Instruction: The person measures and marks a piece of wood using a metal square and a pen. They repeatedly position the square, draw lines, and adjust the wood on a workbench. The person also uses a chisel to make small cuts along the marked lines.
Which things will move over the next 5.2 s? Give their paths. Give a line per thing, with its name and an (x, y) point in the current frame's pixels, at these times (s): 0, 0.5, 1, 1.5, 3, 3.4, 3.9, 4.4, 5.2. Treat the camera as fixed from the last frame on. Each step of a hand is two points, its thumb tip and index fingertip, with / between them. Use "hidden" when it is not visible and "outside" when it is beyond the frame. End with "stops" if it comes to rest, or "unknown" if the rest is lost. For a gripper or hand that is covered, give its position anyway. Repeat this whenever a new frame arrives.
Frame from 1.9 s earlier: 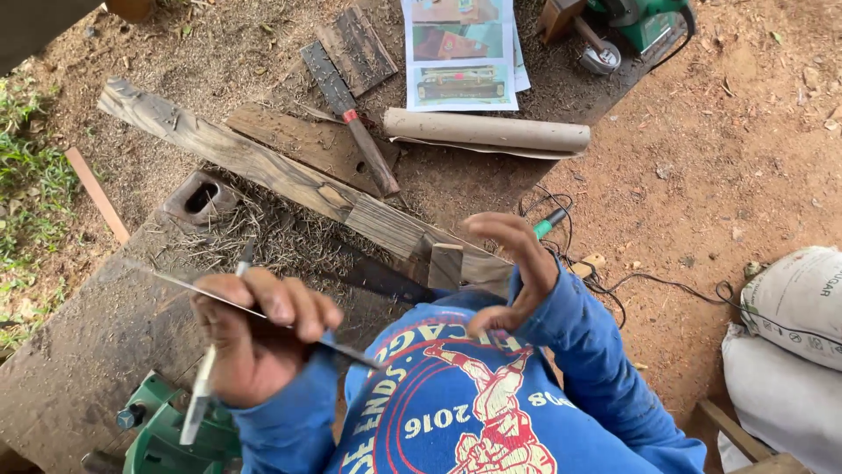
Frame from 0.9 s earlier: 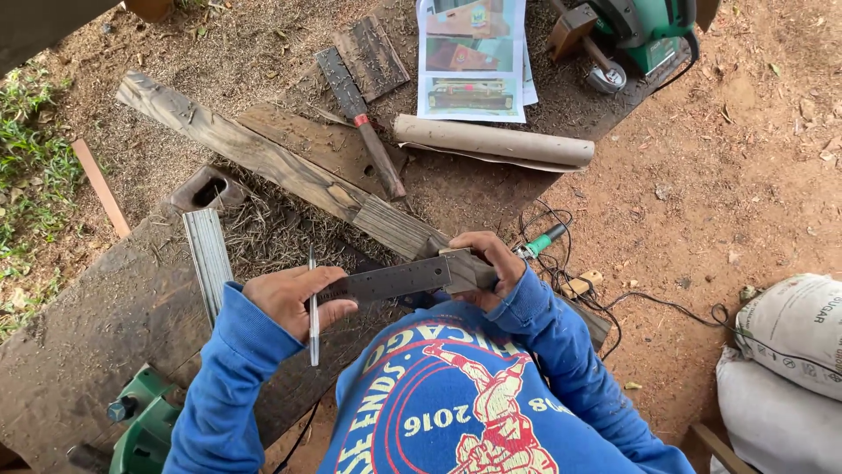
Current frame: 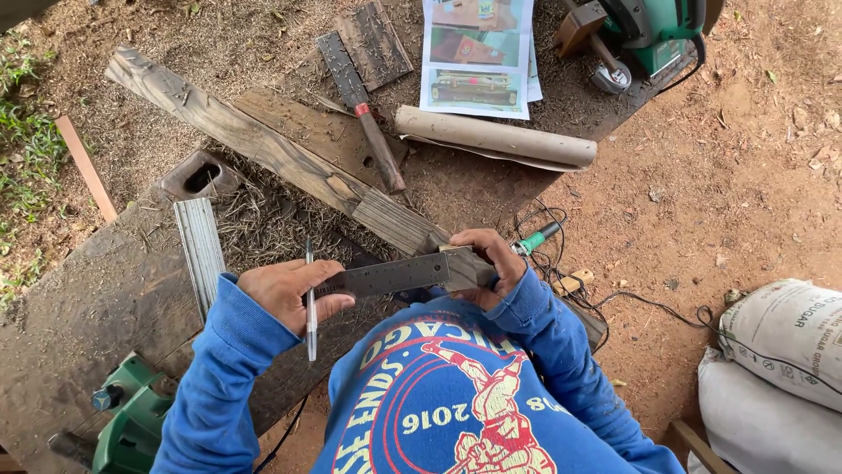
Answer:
metal try square: (335, 282) (332, 279) (252, 288) (247, 317) stops
white pen: (311, 303) (303, 303) (270, 297) (260, 322) (237, 362) stops
small wooden block: (467, 269) (467, 268) (455, 281) (435, 278) hidden outside outside outside outside
small wooden block: (392, 221) (392, 221) (392, 221) (392, 221) hidden hidden outside outside outside
long wooden plank: (313, 175) (313, 175) (313, 175) (313, 175) (313, 175) (313, 175) (313, 175) (313, 175) (351, 239)
left hand: (350, 307)/(339, 276) (347, 307)/(333, 270) (266, 283)/(251, 292) (264, 341)/(236, 327) outside outside outside outside (694, 355)/(645, 356)
right hand: (450, 294)/(459, 242) (452, 294)/(459, 243) (452, 304)/(451, 256) (442, 301)/(434, 249) (458, 326)/(425, 328) outside outside outside outside

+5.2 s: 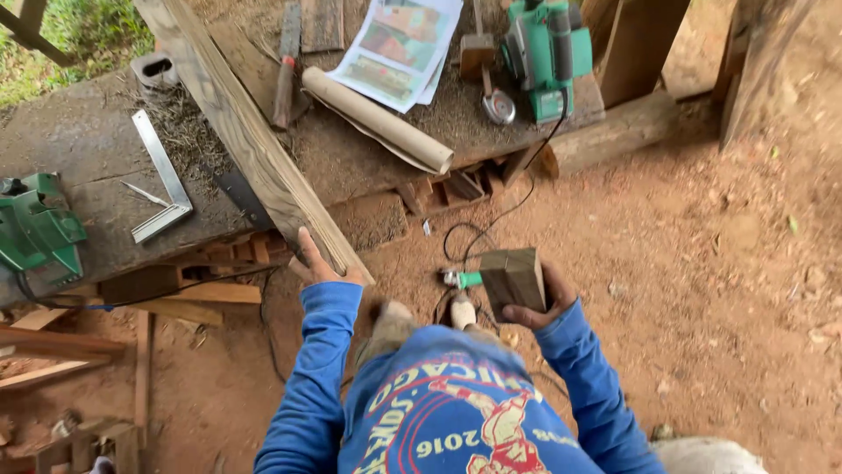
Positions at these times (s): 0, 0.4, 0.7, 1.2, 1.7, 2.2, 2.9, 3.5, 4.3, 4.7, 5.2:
small wooden block: (524, 282) (463, 183) (375, 103) (487, 66) (521, 50) (520, 46) outside (384, 41) (344, 63) (306, 68) (296, 84)
small wooden block: (499, 284) (451, 207) (383, 155) (342, 99) hidden hidden (263, 60) stops
long wooden plank: (243, 132) (243, 130) (174, 35) stops
wooden marking gauge: (478, 55) (478, 55) (478, 55) (478, 55) (489, 37) (444, 27) (333, 27) (304, 48) (237, 116) (240, 139) (204, 163)
left hand: (352, 268)/(295, 230) (308, 263)/(260, 221) (344, 163)/(311, 125) (353, 93)/(339, 59) (507, 17)/(481, 10) outside (309, 12)/outside (300, 34)/(274, 3) (188, 85)/(239, 79) (200, 121)/(195, 104) (198, 137)/(155, 124)
right hand: (507, 319)/(522, 265) (459, 236)/(475, 189) (389, 177)/(395, 134) (508, 103)/(490, 105) (521, 98)/(514, 97) (515, 90)/(506, 90) (349, 37)/(368, 22) (404, 84)/(410, 73) (362, 100)/(358, 90) (332, 100)/(330, 100) (335, 127)/(335, 104)

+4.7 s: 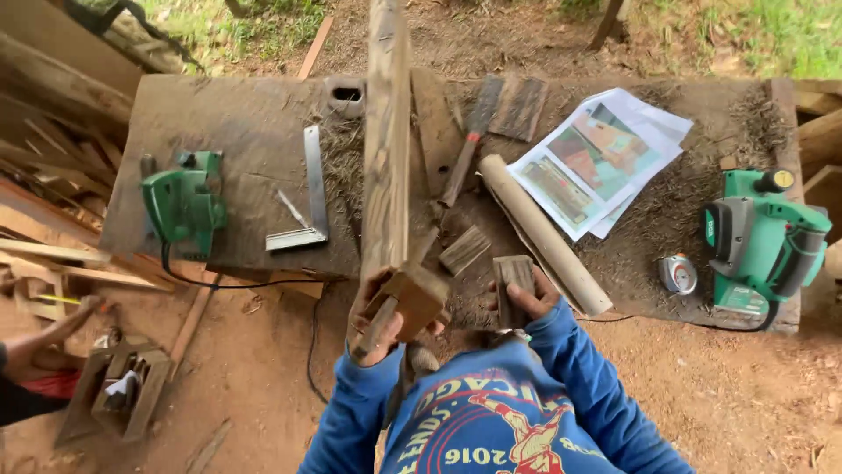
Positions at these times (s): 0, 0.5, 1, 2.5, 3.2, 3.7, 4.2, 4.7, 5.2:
small wooden block: (514, 290) (510, 310) (515, 276) (526, 266) stops
wooden marking gauge: (409, 300) (360, 308) (384, 302) (391, 301) (387, 305) (391, 303) (400, 300) (410, 294) (441, 315)
left hand: (392, 310)/(389, 275) (380, 311)/(345, 285) (403, 308)/(371, 283) (390, 311)/(375, 278) (392, 307)/(367, 281) (388, 311)/(371, 280) (388, 310)/(385, 282) (389, 306)/(387, 281) (392, 323)/(388, 297)
right hand: (512, 291)/(505, 275) (506, 324)/(511, 288) (503, 291)/(531, 259) (429, 338)/(428, 319) (430, 342)/(425, 322) (435, 337)/(433, 324) (430, 333)/(422, 345) (433, 331)/(422, 334) (466, 313)/(429, 312)

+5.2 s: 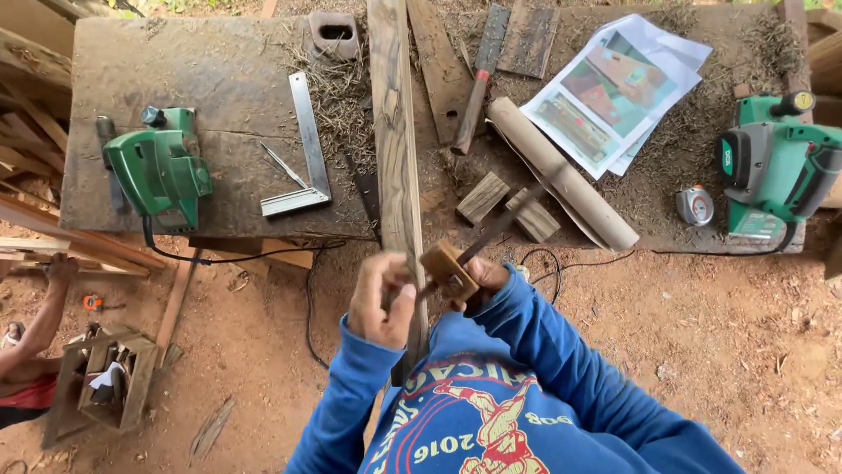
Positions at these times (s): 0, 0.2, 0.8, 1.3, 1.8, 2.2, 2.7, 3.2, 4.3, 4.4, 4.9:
metal try square: (313, 158) (313, 158) (313, 158) (313, 158) (313, 158) (313, 158) (313, 158) (313, 158) (288, 187) (280, 198) (260, 251)
wooden marking gauge: (449, 271) (454, 280) (463, 295) (461, 266) (468, 262) (470, 264) (505, 244) (519, 244) (530, 250) (524, 253) (374, 261)
left hand: (409, 286)/(402, 258) (432, 299)/(423, 280) (421, 309)/(430, 280) (473, 341)/(468, 315) (427, 306)/(417, 290) (398, 303)/(395, 289) (393, 312)/(378, 283) (298, 250)/(295, 252) (301, 215)/(305, 215) (299, 231)/(302, 224) (292, 277)/(296, 276)
right hand: (476, 267)/(435, 270) (477, 288)/(442, 262) (481, 302)/(439, 294) (461, 296)/(453, 262) (489, 280)/(461, 237) (492, 258)/(461, 224) (528, 235)/(502, 206) (498, 263)/(519, 211) (574, 237)/(541, 210) (569, 236)/(525, 213) (349, 298)/(354, 206)

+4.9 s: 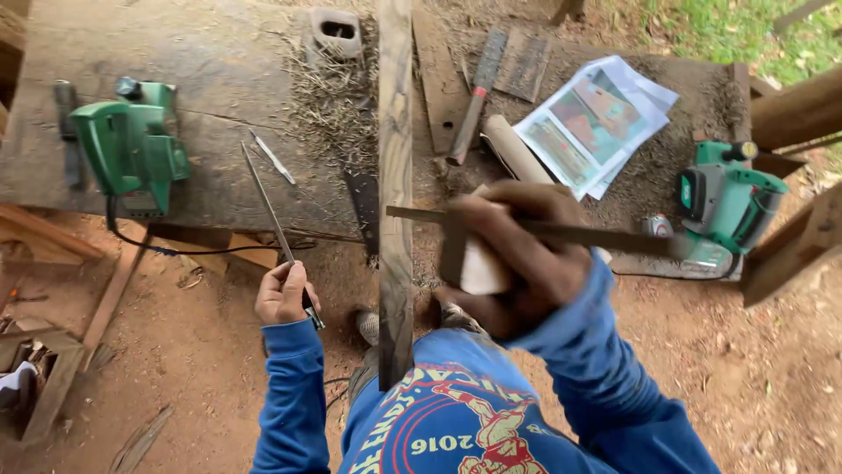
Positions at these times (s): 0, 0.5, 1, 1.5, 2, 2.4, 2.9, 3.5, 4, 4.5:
metal try square: (280, 234) (276, 317) (382, 263) (388, 272) (387, 281) (383, 323) (380, 297) (321, 329) (368, 348) (390, 336)
wooden marking gauge: (480, 248) (431, 223) (457, 266) (466, 271) (472, 268) (491, 286) (481, 253) (413, 256) (471, 280) (473, 285)
left hand: (296, 267)/(298, 267) (311, 350)/(297, 336) (409, 312)/(393, 301) (412, 317)/(396, 306) (398, 328)/(375, 290) (379, 337)/(370, 304) (381, 313)/(362, 294) (328, 343)/(305, 324) (380, 357)/(366, 318) (391, 351)/(382, 313)
right hand: (439, 284)/(475, 191) (430, 240)/(423, 194) (474, 255)/(440, 227) (473, 270)/(452, 232) (479, 265)/(459, 236) (493, 281)/(486, 252) (477, 269)/(490, 218) (422, 287)/(396, 234) (477, 266)/(457, 252) (476, 280)/(460, 259)

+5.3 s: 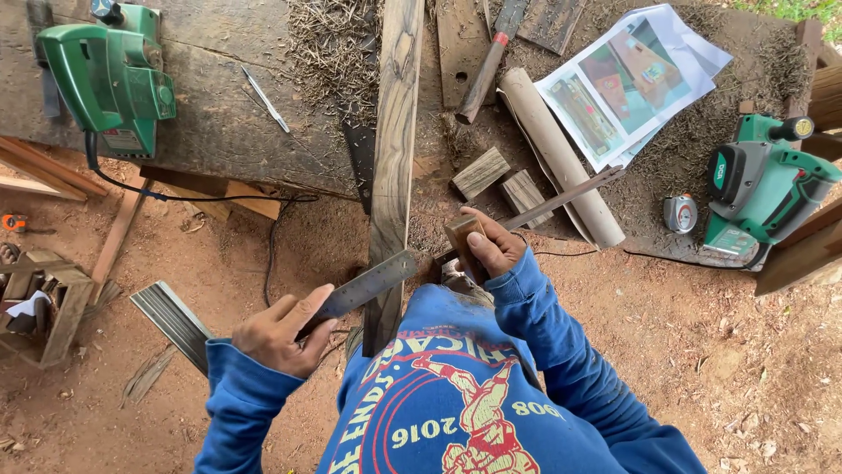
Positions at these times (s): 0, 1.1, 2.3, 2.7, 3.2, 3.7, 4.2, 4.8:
metal try square: (335, 303) (350, 297) (348, 297) (349, 297) (339, 293) (318, 292) stops
wooden marking gauge: (468, 245) (455, 252) (454, 249) (454, 250) (439, 242) (409, 225) stops
left hand: (336, 323)/(328, 282) (356, 313)/(349, 273) (354, 311)/(347, 270) (354, 309)/(349, 268) (344, 310)/(336, 267) (324, 306)/(311, 273) stops
right hand: (473, 239)/(465, 212) (456, 247)/(448, 216) (456, 242)/(451, 213) (455, 243)/(449, 213) (441, 239)/(436, 208) (407, 217)/(397, 193) (407, 210)/(389, 195) (414, 209)/(396, 191)

